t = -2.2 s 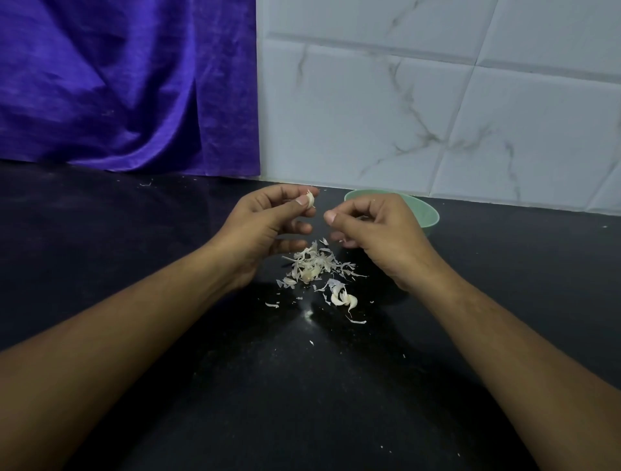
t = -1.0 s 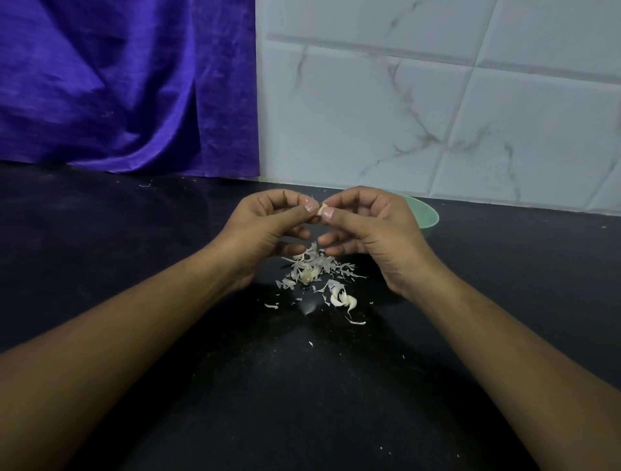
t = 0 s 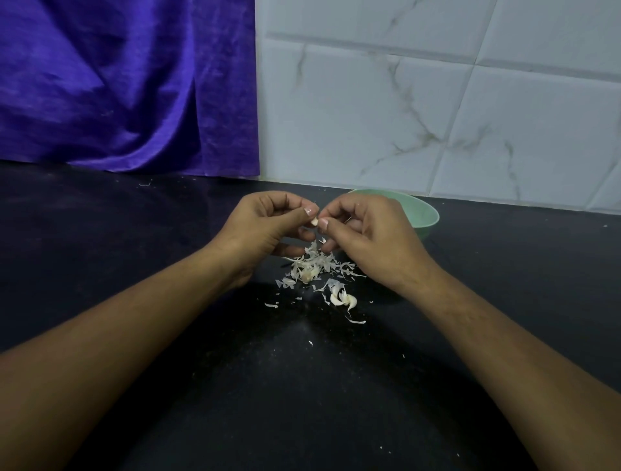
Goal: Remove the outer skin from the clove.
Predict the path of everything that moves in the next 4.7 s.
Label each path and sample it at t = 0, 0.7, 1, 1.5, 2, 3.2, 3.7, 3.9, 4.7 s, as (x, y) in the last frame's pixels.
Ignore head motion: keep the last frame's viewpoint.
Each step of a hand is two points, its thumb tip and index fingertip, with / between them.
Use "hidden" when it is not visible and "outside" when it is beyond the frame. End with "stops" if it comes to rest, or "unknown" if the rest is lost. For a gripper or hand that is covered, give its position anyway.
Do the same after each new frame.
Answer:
small garlic clove: (314, 220) (324, 211) (324, 210) (313, 209) (314, 211) (321, 213) (322, 211) (325, 210) (318, 214)
left hand: (316, 210)/(317, 214) (324, 216)/(330, 213) (324, 217)/(331, 211) (316, 214)/(321, 203) (319, 215)/(317, 208) (316, 211)/(316, 216) (312, 208)/(313, 217) (315, 208)/(316, 214) (313, 217)/(311, 226)
right hand: (324, 222)/(320, 226) (329, 220)/(330, 225) (335, 212)/(337, 216) (336, 209)/(339, 213) (345, 209)/(335, 206) (322, 220)/(325, 212) (327, 213)/(327, 207) (331, 211)/(333, 205) (327, 215)/(328, 210)

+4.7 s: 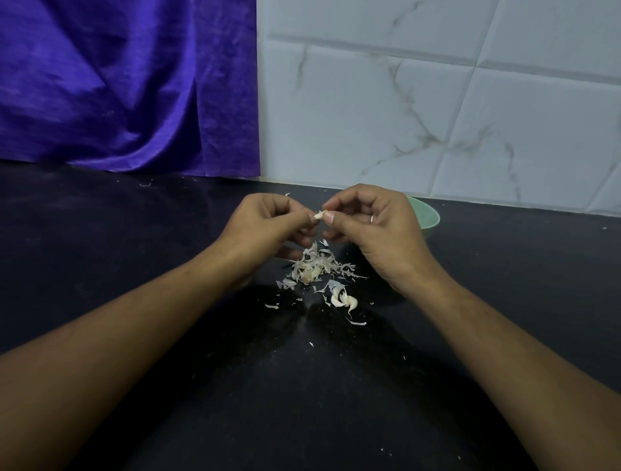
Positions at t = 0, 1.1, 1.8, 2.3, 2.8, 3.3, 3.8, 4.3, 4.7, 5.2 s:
left hand: (314, 218)/(312, 227) (322, 219)/(316, 220) (317, 220)/(315, 229) (316, 220)/(311, 230) (313, 214)/(313, 223) (307, 206)/(315, 220) (322, 211)/(315, 222) (315, 211)/(314, 222) (320, 210)/(315, 223) (315, 217)/(312, 225)
right hand: (329, 217)/(329, 212) (331, 213)/(323, 208) (329, 219)/(322, 217) (325, 221)/(317, 218) (324, 222)/(319, 218) (323, 222)/(320, 214) (324, 226)/(323, 218) (323, 226)/(322, 216) (324, 225)/(324, 217) (324, 223)/(319, 220)

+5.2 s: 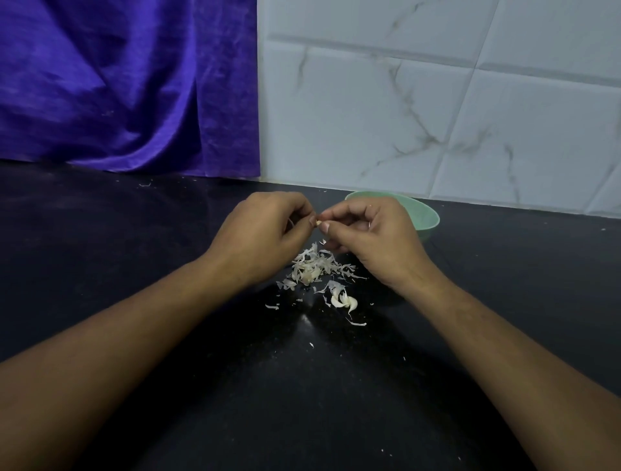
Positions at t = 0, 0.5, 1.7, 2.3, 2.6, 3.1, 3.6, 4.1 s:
small garlic clove: (319, 222) (319, 221) (320, 225) (328, 204) (333, 205) (336, 206) (327, 215) (326, 219)
left hand: (315, 217)/(313, 226) (317, 220)/(309, 232) (318, 220)/(311, 235) (307, 218)/(307, 236) (308, 205)/(305, 235) (313, 215)/(320, 209) (323, 205)/(316, 217) (320, 214)/(321, 223)
right hand: (324, 224)/(319, 221) (322, 225)/(321, 222) (323, 227)/(321, 222) (330, 214)/(330, 208) (332, 214)/(326, 202) (335, 215)/(332, 204) (322, 226)/(328, 216) (324, 228)/(327, 220)

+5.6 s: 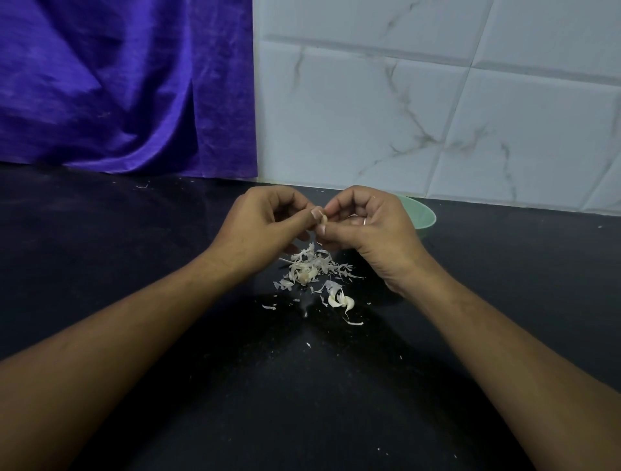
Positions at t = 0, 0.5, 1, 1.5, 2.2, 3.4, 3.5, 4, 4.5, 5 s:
left hand: (318, 210)/(316, 219) (315, 218)/(316, 225) (313, 218)/(315, 227) (318, 224)/(317, 225) (319, 223)/(315, 225) (315, 223)/(314, 229) (314, 223)/(312, 229) (308, 208)/(314, 216) (316, 207)/(304, 220) (317, 206)/(317, 209)
right hand: (319, 232)/(327, 218) (315, 233)/(324, 224) (318, 233)/(326, 221) (319, 231)/(328, 220) (319, 234)/(326, 222) (314, 230)/(324, 225) (314, 232)/(324, 226) (324, 221)/(324, 210) (328, 215)/(326, 207) (324, 222)/(324, 213)

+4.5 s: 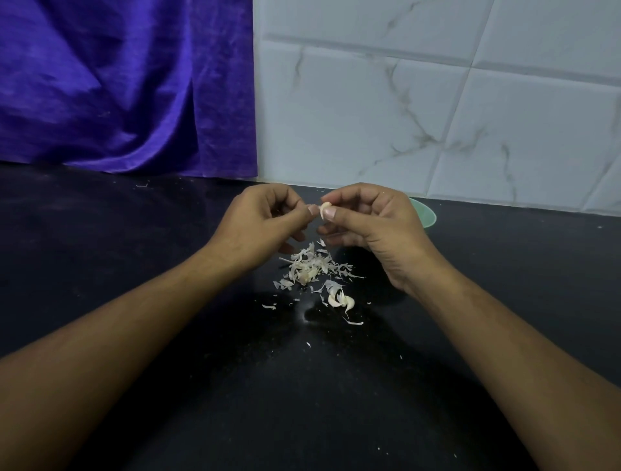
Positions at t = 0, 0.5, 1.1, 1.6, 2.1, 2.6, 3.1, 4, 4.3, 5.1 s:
small garlic clove: (324, 209) (322, 212) (322, 211) (328, 204) (326, 204) (322, 213) (322, 218) (321, 214) (323, 209) (333, 197)
left hand: (316, 206)/(304, 219) (318, 205)/(317, 209) (316, 207)/(314, 212) (304, 213)/(304, 221) (315, 216)/(310, 208) (317, 212)/(320, 215) (318, 219)/(320, 223) (308, 206)/(309, 216) (329, 217)/(320, 214) (309, 199)/(314, 190)
right hand: (328, 215)/(326, 206) (324, 222)/(324, 212) (323, 220)/(325, 212) (329, 209)/(331, 200) (331, 209)/(331, 199) (328, 215)/(329, 209) (327, 219)/(329, 214) (325, 217)/(320, 211) (327, 213)/(325, 208) (337, 204)/(335, 195)

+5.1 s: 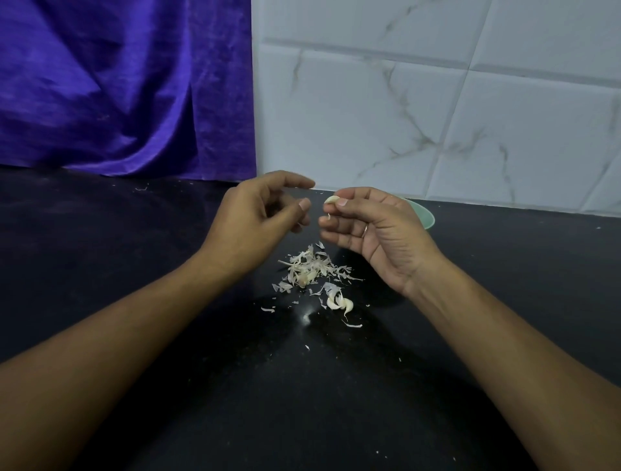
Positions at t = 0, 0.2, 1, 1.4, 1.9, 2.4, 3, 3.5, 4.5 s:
small garlic clove: (332, 200) (325, 204) (322, 203) (318, 201) (318, 204) (318, 209) (317, 220) (319, 225) (319, 214)
left hand: (308, 201)/(312, 193) (325, 220)/(317, 200) (321, 212)/(323, 198) (316, 209)/(314, 200) (315, 211)/(315, 206) (312, 210)/(312, 206) (318, 223)/(317, 216) (317, 226)/(321, 221) (320, 220)/(319, 211)
right hand: (335, 206)/(334, 198) (329, 211)/(329, 205) (325, 213)/(328, 204) (326, 209)/(322, 210) (324, 211)/(324, 210) (323, 212)/(322, 213) (326, 223)/(322, 224) (323, 230)/(322, 231) (324, 218)/(321, 218)

